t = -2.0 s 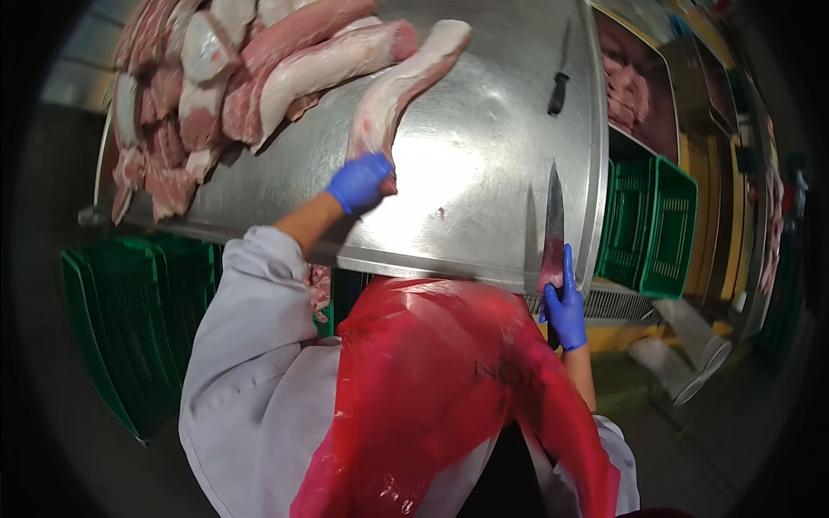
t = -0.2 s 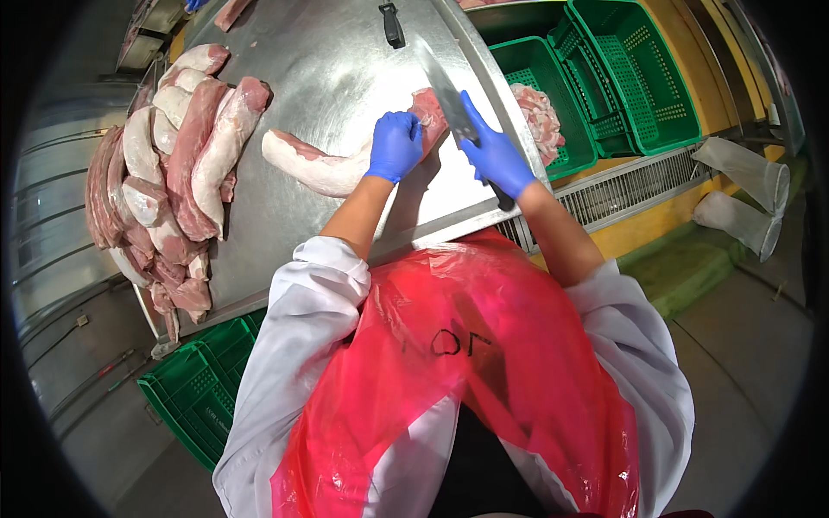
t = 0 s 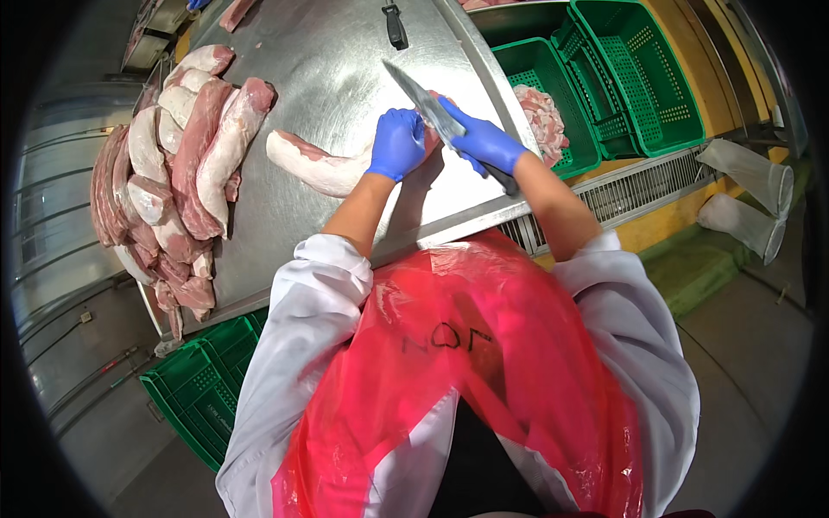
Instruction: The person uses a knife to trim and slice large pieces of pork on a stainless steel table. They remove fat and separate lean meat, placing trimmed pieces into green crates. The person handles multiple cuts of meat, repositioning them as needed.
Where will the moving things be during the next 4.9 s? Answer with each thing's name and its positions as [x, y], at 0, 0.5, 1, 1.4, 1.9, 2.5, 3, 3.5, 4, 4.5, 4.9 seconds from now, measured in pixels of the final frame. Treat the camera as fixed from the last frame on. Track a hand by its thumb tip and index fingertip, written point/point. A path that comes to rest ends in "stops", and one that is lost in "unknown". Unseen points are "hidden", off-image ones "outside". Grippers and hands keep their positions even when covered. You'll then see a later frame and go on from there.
large black-handled butcher knife: [447, 126] [444, 168] [454, 182] [445, 194] [419, 191] [383, 192] [390, 139] [367, 142] [367, 180] [338, 191] [307, 172]
long pork loin: [355, 172] [373, 172] [363, 173] [353, 178] [340, 181] [303, 191] [339, 180] [321, 189] [280, 206] [263, 225] [264, 228]
long strip of white pork fat: hidden hidden [393, 127] [384, 129] [368, 131] [331, 148] [327, 171] [327, 174] [308, 177] [280, 187] [265, 198]
left hand: [421, 129]/[417, 130] [408, 109]/[406, 106] [394, 98]/[392, 100] [384, 90]/[386, 94] [366, 84]/[371, 83] [303, 87]/[313, 98] [335, 193]/[329, 173] [382, 153]/[379, 145] [361, 139]/[347, 134] [338, 159]/[327, 156] [302, 159]/[294, 161]
right hand: [458, 146]/[448, 105] [449, 181]/[433, 141] [463, 198]/[446, 159] [451, 206]/[437, 164] [423, 201]/[408, 157] [391, 209]/[385, 166] [401, 156]/[391, 114] [391, 212]/[396, 193] [370, 210]/[378, 183] [335, 206]/[345, 173] [313, 202]/[316, 179]

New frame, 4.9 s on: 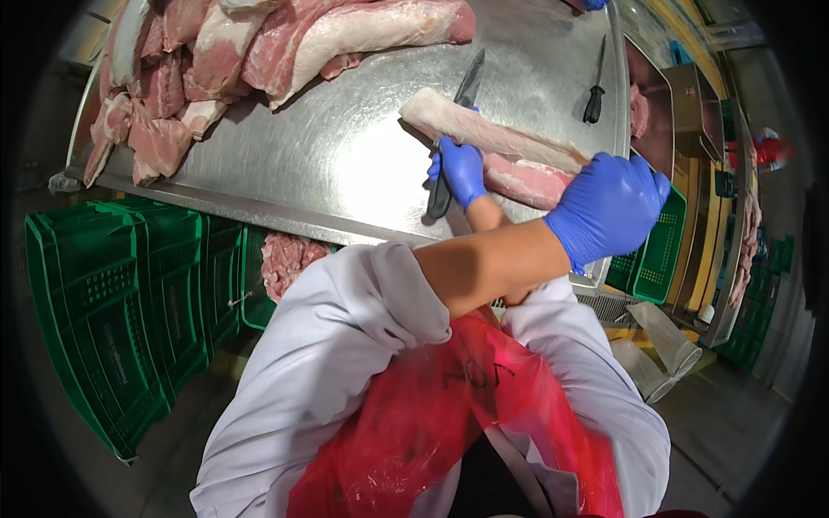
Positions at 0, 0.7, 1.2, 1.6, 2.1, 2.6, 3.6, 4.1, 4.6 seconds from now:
large black-handled butcher knife: [452, 129] [355, 124] [448, 139] [462, 121] [493, 108] [497, 112] [378, 159] [395, 166] [376, 175]
long pork loin: [499, 171] [498, 179] [539, 187] [536, 167] [529, 137] [518, 131] [510, 133] stops
long strip of white pork fat: [495, 137] [556, 107] hidden hidden [360, 139] [359, 127] [368, 185] [355, 194] [357, 184]
left hand: [637, 193]/[633, 187] [739, 160]/[742, 149] unknown
right hand: [436, 160]/[448, 141] [355, 148]/[364, 118] [448, 152]/[454, 125] [459, 134]/[469, 110] [489, 119]/[493, 99] [491, 124]/[500, 101] [410, 182]/[392, 160] [417, 177]/[398, 158] [409, 197]/[392, 172]

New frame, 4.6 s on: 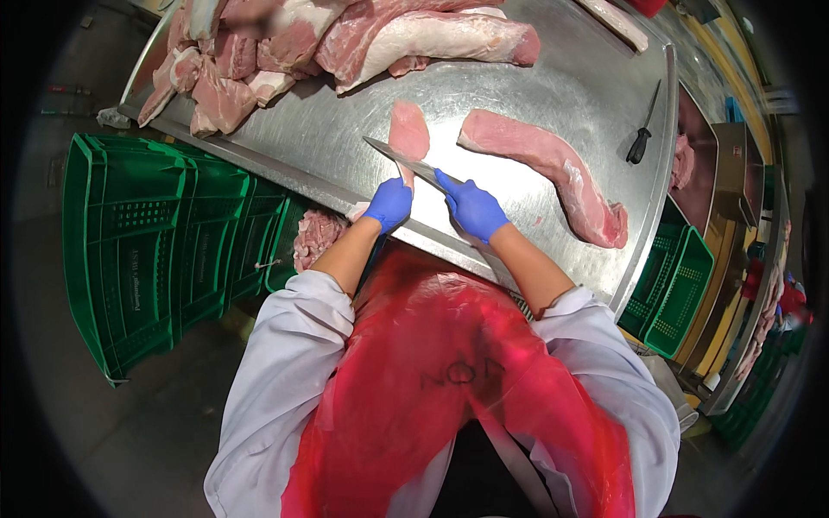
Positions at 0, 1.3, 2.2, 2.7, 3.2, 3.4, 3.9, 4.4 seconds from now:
large black-handled butcher knife: [425, 172] [427, 134] [556, 202] [600, 273] [605, 347] [599, 355] [618, 248] [638, 237]
long strip of white pork fat: [405, 177] [438, 192] [274, 178] [463, 146] [680, 262] [649, 266] [642, 259] [644, 257]
small piece of lean pork: [408, 129] [427, 124] [529, 177] [521, 193] [521, 193] [521, 193] [394, 160] [319, 226]
left hand: [407, 186]/[405, 193] [439, 213]/[429, 218] [266, 175]/[274, 176] [378, 110]/[401, 94] [678, 272]/[678, 263] [613, 222]/[616, 196] [387, 179]/[391, 161] [300, 196]/[280, 174]
right hand: [451, 200]/[440, 173] [444, 165]/[438, 141] [566, 232]/[566, 205] [619, 299]/[616, 270] [602, 378]/[615, 355] [598, 392]/[610, 374] [614, 274]/[612, 273] [633, 241]/[631, 241]

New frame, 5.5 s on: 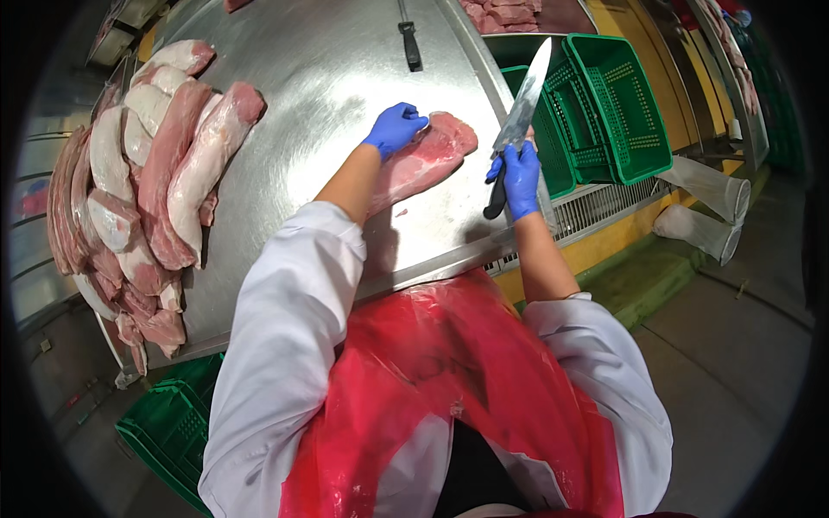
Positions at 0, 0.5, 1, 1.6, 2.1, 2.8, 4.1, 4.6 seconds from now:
large black-handled butcher knife: [513, 129] [532, 116] [460, 190] [414, 208] [394, 184] [367, 193] [353, 196] [438, 129]
long pork loin: [389, 181] [391, 183] [396, 191] [374, 189] [364, 198] [344, 219] [331, 208] [350, 193]
long strip of white pork fat: [530, 137] [548, 136] hidden hidden hidden hidden hidden hidden
long strip of pink pork trimming: hidden hidden hidden [431, 130] [408, 124] [362, 136] [185, 422] hidden
left hand: [424, 125]/[415, 118] [432, 130]/[425, 132] [437, 131]/[433, 134] [447, 113]/[439, 106] [425, 89]/[430, 93] [392, 67]/[400, 72] [153, 444]/[141, 435] [251, 312]/[236, 307]
right hand: [509, 144]/[508, 147] [520, 136]/[519, 135] [462, 202]/[469, 158] [416, 205]/[421, 166] [397, 202]/[405, 156] [371, 216]/[376, 169] [356, 210]/[350, 164] [437, 145]/[452, 105]

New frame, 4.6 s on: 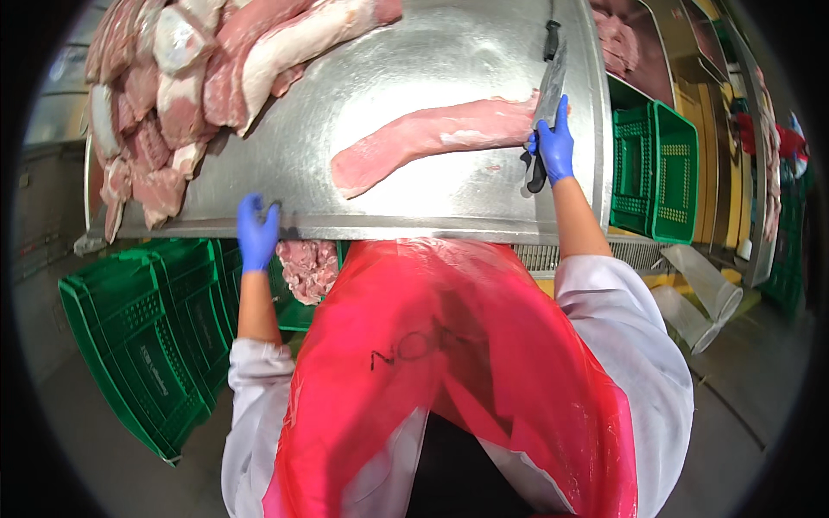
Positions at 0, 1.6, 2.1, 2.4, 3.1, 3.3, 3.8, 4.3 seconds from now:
large black-handled butcher knife: [544, 114] [539, 143] [535, 147] [538, 146] [516, 157] [529, 209] [508, 131] [484, 140]
long pork loin: [440, 131] [486, 122] [482, 128] [480, 128] [471, 130] [464, 128] [478, 127] [477, 127]
thin sliver of pork: hidden hidden hidden hidden [500, 104] [467, 84] hidden hidden
left hand: [275, 208]/[260, 197] [501, 78]/[493, 77] [501, 99]/[492, 101] [501, 99]/[493, 100] [502, 92]/[498, 95] [463, 74]/[460, 73] [465, 101]/[461, 103] [479, 97]/[467, 94]
right hand: [538, 127]/[562, 102] [539, 159]/[549, 130] [533, 161]/[551, 136] [533, 161]/[550, 136] [519, 171]/[524, 142] [537, 226]/[538, 186] [507, 146]/[520, 117] [484, 145]/[480, 115]

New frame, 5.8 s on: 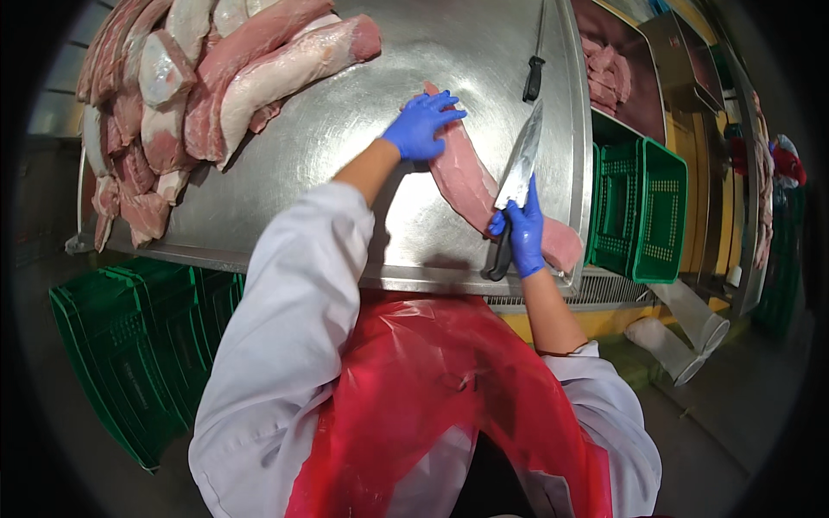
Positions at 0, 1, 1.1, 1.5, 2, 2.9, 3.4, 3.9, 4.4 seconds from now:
large black-handled butcher knife: [514, 189] [432, 228] [428, 221] [418, 224] [443, 203] [511, 161] [511, 161] [502, 197] [501, 273]
long pork loin: [471, 192] [480, 167] [481, 168] [472, 169] [472, 169] [477, 173] [473, 174] [466, 180] [466, 180]
small pork end scrap: hidden [376, 195] [375, 196] [351, 196] [238, 279] hidden hidden hidden hidden
left hand: [444, 133]/[457, 119] [379, 176]/[371, 179] [374, 175]/[367, 179] [344, 178]/[341, 180] [229, 275]/[227, 272] [411, 229]/[405, 186] [432, 211]/[425, 181] [367, 174]/[354, 153] [410, 148]/[399, 126]
right hand: [507, 202]/[530, 173] [443, 239]/[433, 200] [439, 235]/[427, 199] [429, 231]/[406, 200] [455, 225]/[449, 185] [513, 169]/[523, 133] [510, 173]/[522, 139] [501, 209]/[512, 177] [505, 293]/[518, 251]

